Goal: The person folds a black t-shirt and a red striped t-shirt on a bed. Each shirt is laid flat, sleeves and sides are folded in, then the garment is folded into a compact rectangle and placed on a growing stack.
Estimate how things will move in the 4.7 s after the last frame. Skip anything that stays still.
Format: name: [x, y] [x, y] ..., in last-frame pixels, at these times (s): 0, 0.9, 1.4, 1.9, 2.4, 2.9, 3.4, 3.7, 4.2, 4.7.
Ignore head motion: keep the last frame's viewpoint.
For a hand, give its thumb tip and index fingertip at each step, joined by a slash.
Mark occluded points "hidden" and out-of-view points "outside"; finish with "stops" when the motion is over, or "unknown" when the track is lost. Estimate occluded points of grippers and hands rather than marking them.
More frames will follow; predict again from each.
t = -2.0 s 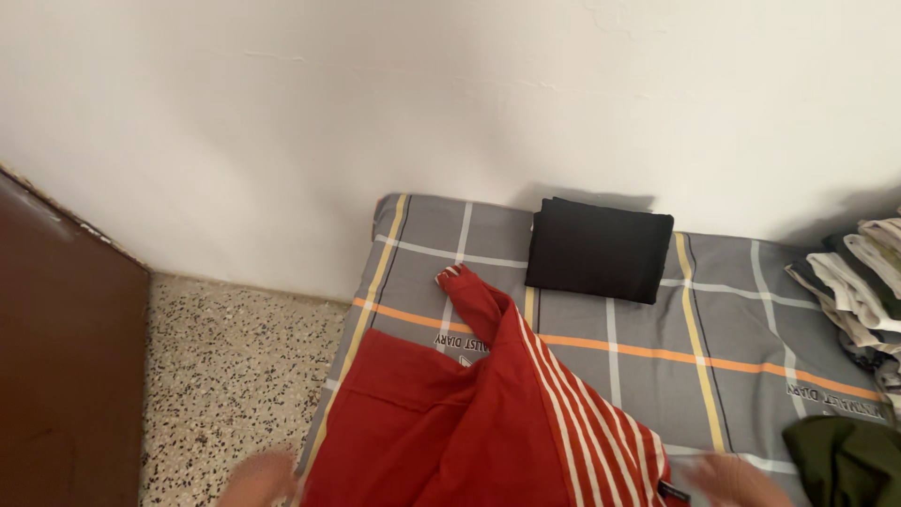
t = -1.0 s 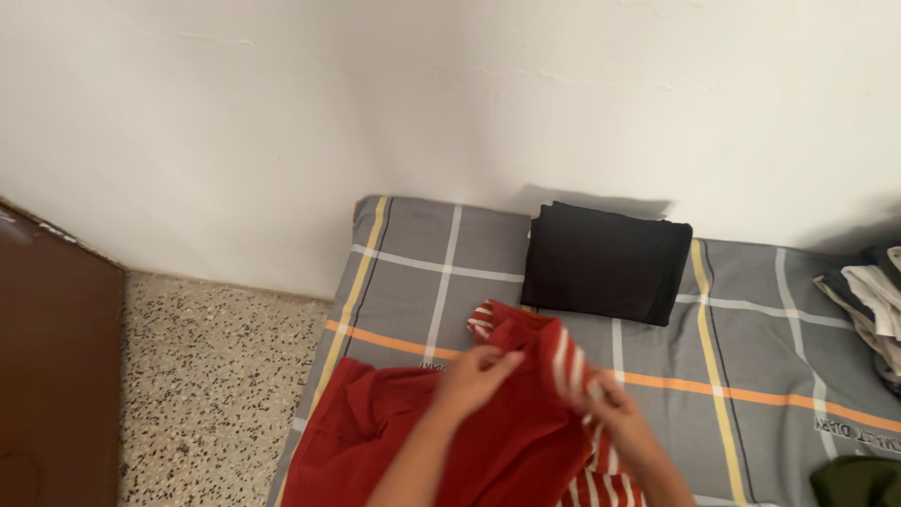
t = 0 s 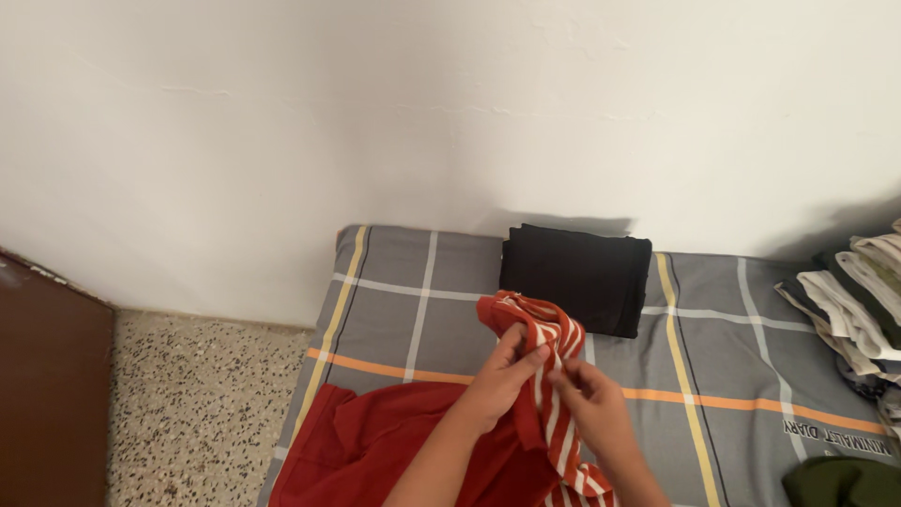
red t-shirt with white stripes: [493, 458] [503, 451] [499, 452] [502, 457] [474, 463] [458, 469] [459, 462] [445, 451] [428, 441] [418, 423]
left hand: [542, 346]/[549, 332] [532, 346]/[536, 341] [525, 336]/[532, 339] [558, 351]/[554, 313] [420, 347]/[415, 318] [337, 391]/[329, 384] [321, 412]/[290, 424] [316, 416]/[285, 402] [274, 378]/[265, 380] [288, 341]/[285, 327]
right hand: [554, 372]/[552, 370] [619, 372]/[603, 365] [645, 381]/[630, 370] [621, 362]/[605, 347] [610, 370]/[629, 355] [609, 444]/[617, 426] [540, 390]/[541, 371] [483, 383]/[461, 364] [478, 363]/[471, 361] [481, 327]/[482, 324]

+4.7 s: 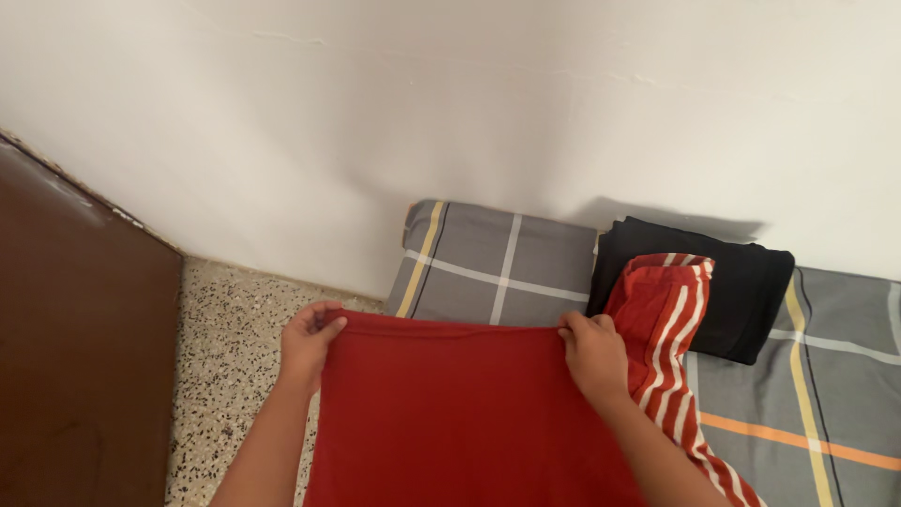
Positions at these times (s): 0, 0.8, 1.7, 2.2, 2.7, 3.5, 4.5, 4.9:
red t-shirt with white stripes: [486, 430] [512, 463] [507, 503] [492, 476] [499, 491] outside outside [503, 491]
left hand: [348, 319]/[344, 303] [363, 374]/[328, 367] outside outside outside outside outside outside
right hand: [563, 329]/[565, 326] [594, 456]/[604, 414] outside outside outside outside outside outside

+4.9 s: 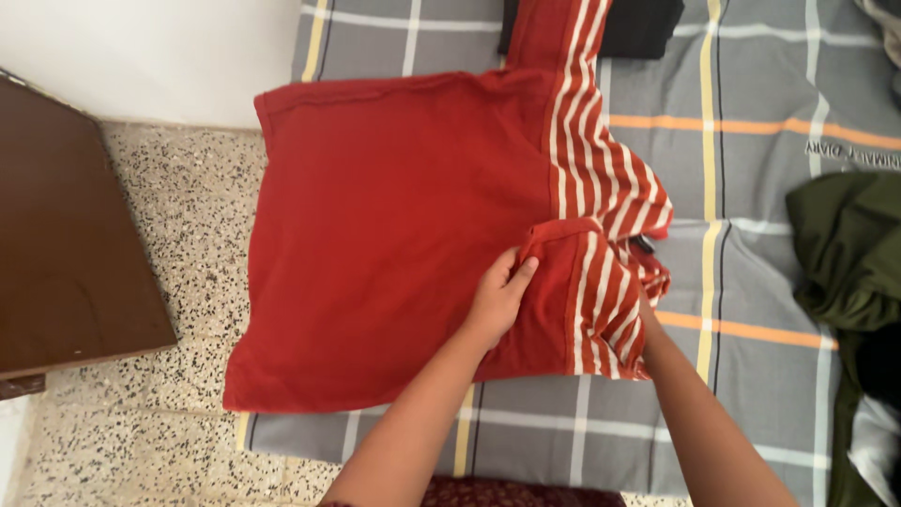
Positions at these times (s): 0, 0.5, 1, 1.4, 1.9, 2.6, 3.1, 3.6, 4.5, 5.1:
red t-shirt with white stripes: [443, 232] [450, 218] [455, 211] [459, 176] [473, 165] [465, 157] [491, 188] [485, 240] stops
left hand: [531, 259]/[539, 251] [551, 211]/[534, 193] [376, 329]/[393, 306] [297, 211]/[317, 198] [294, 131]/[300, 120] [287, 197]/[277, 215] [273, 226]/[272, 228] [422, 249]/[406, 217] [495, 269]/[482, 229] [365, 260]/[339, 224]
right hand: [603, 278]/[593, 258] [611, 206]/[607, 198] [619, 149]/[618, 130] [638, 79]/[651, 38] [632, 37]/[645, 17] [603, 182]/[644, 194] [670, 221]/[663, 225] [531, 239]/[555, 208] [506, 261]/[521, 225] [618, 266]/[641, 230]

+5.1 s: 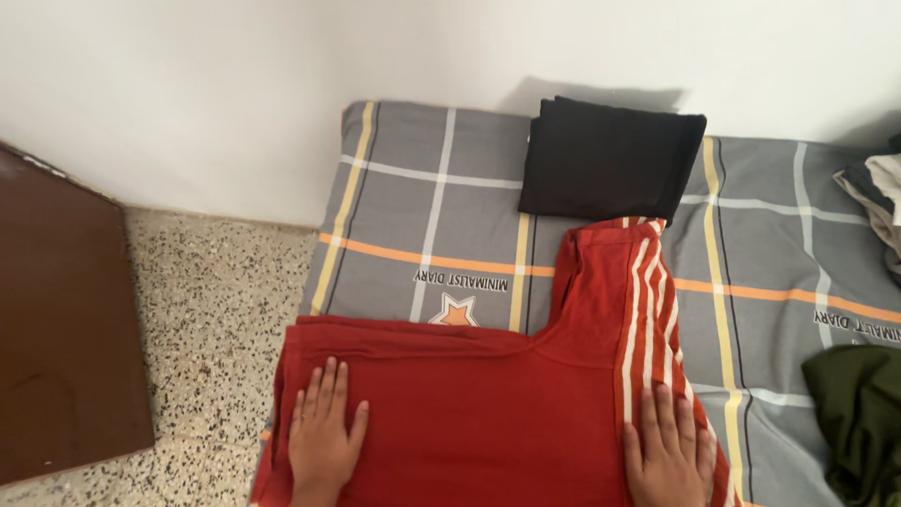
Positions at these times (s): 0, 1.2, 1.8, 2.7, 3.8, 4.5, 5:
red t-shirt with white stripes: [493, 422] [493, 422] [523, 376] [495, 413] [500, 443] stops
left hand: [365, 403]/[342, 363] [507, 402]/[494, 361] [591, 290]/[565, 270] [590, 440]/[599, 428] [595, 415]/[561, 351] [594, 382]/[575, 332] [580, 401]/[537, 340]
right hand: [630, 428]/[653, 391] [614, 304]/[651, 276] [619, 277]/[617, 267] [632, 409]/[622, 389] [665, 420]/[682, 395] [603, 388]/[622, 350] [636, 412]/[671, 382]

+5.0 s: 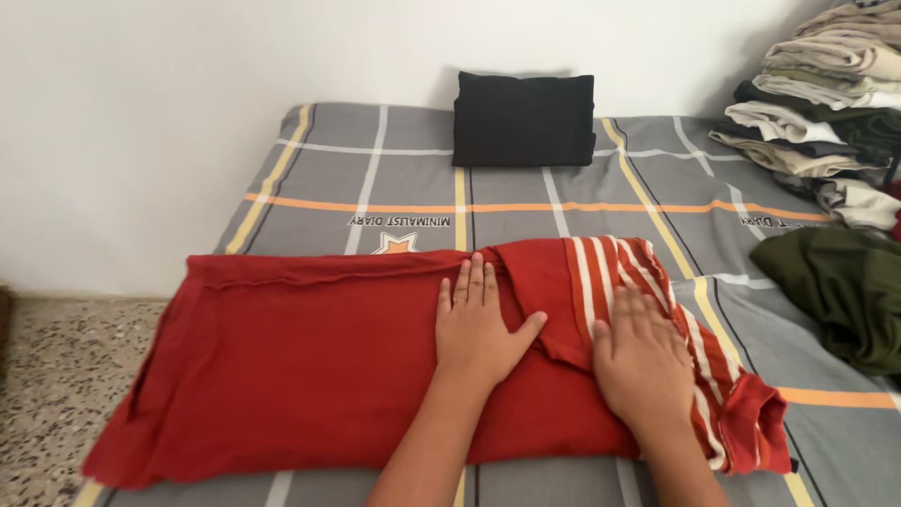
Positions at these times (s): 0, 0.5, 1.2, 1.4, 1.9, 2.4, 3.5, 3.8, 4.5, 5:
left hand: [540, 319]/[484, 264] [552, 343]/[542, 293] [532, 354]/[494, 291] [471, 336]/[435, 283] [430, 322]/[408, 277] [323, 297]/[279, 258] [173, 359]/[165, 367] [203, 346]/[179, 339] [307, 336]/[280, 301] [284, 341]/[251, 305]
right hand: [602, 323]/[628, 287] [558, 334]/[565, 299] [611, 357]/[636, 320] [618, 352]/[646, 316] [424, 326]/[449, 289] [446, 306]/[477, 268] [376, 349]/[418, 297] [307, 380]/[348, 320] [388, 348]/[401, 305] [514, 343]/[531, 302]

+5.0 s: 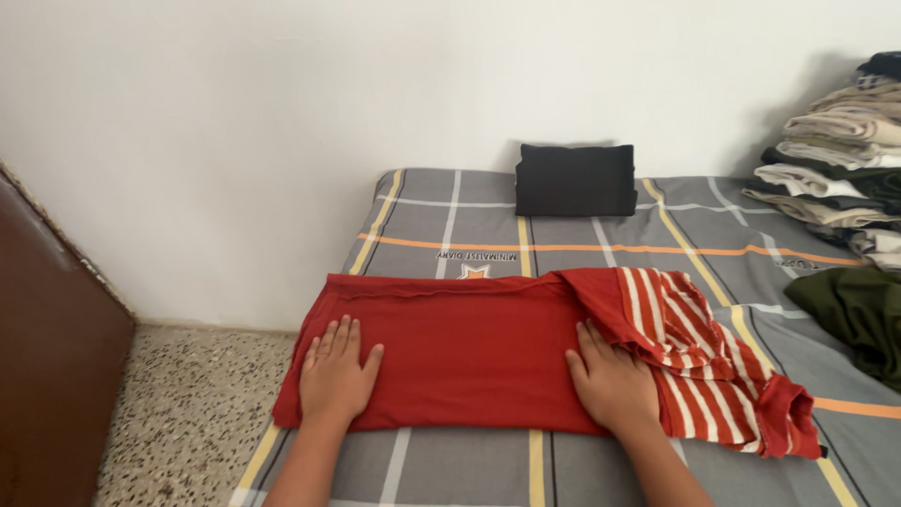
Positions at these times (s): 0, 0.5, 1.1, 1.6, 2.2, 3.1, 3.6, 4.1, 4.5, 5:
red t-shirt with white stripes: [535, 355] [535, 355] [535, 355] [501, 345] [469, 341] [440, 360] [432, 350] [446, 342] [446, 350] [443, 335]
left hand: [379, 347]/[351, 317] [366, 351]/[337, 321] [644, 357]/[635, 320] [641, 359]/[636, 338] [566, 295]/[589, 310] [501, 308]/[488, 314] [524, 284]/[505, 269] [518, 249]/[508, 251] [500, 247]/[496, 253] [492, 289]/[487, 294]
right hand: [572, 353]/[585, 322] [637, 374]/[647, 375] [686, 372]/[692, 354] [706, 358]/[732, 350] [596, 329]/[613, 276] [525, 352]/[517, 333] [519, 336]/[525, 291] [579, 300]/[584, 289] [581, 314]/[586, 316] [569, 364]/[579, 332]

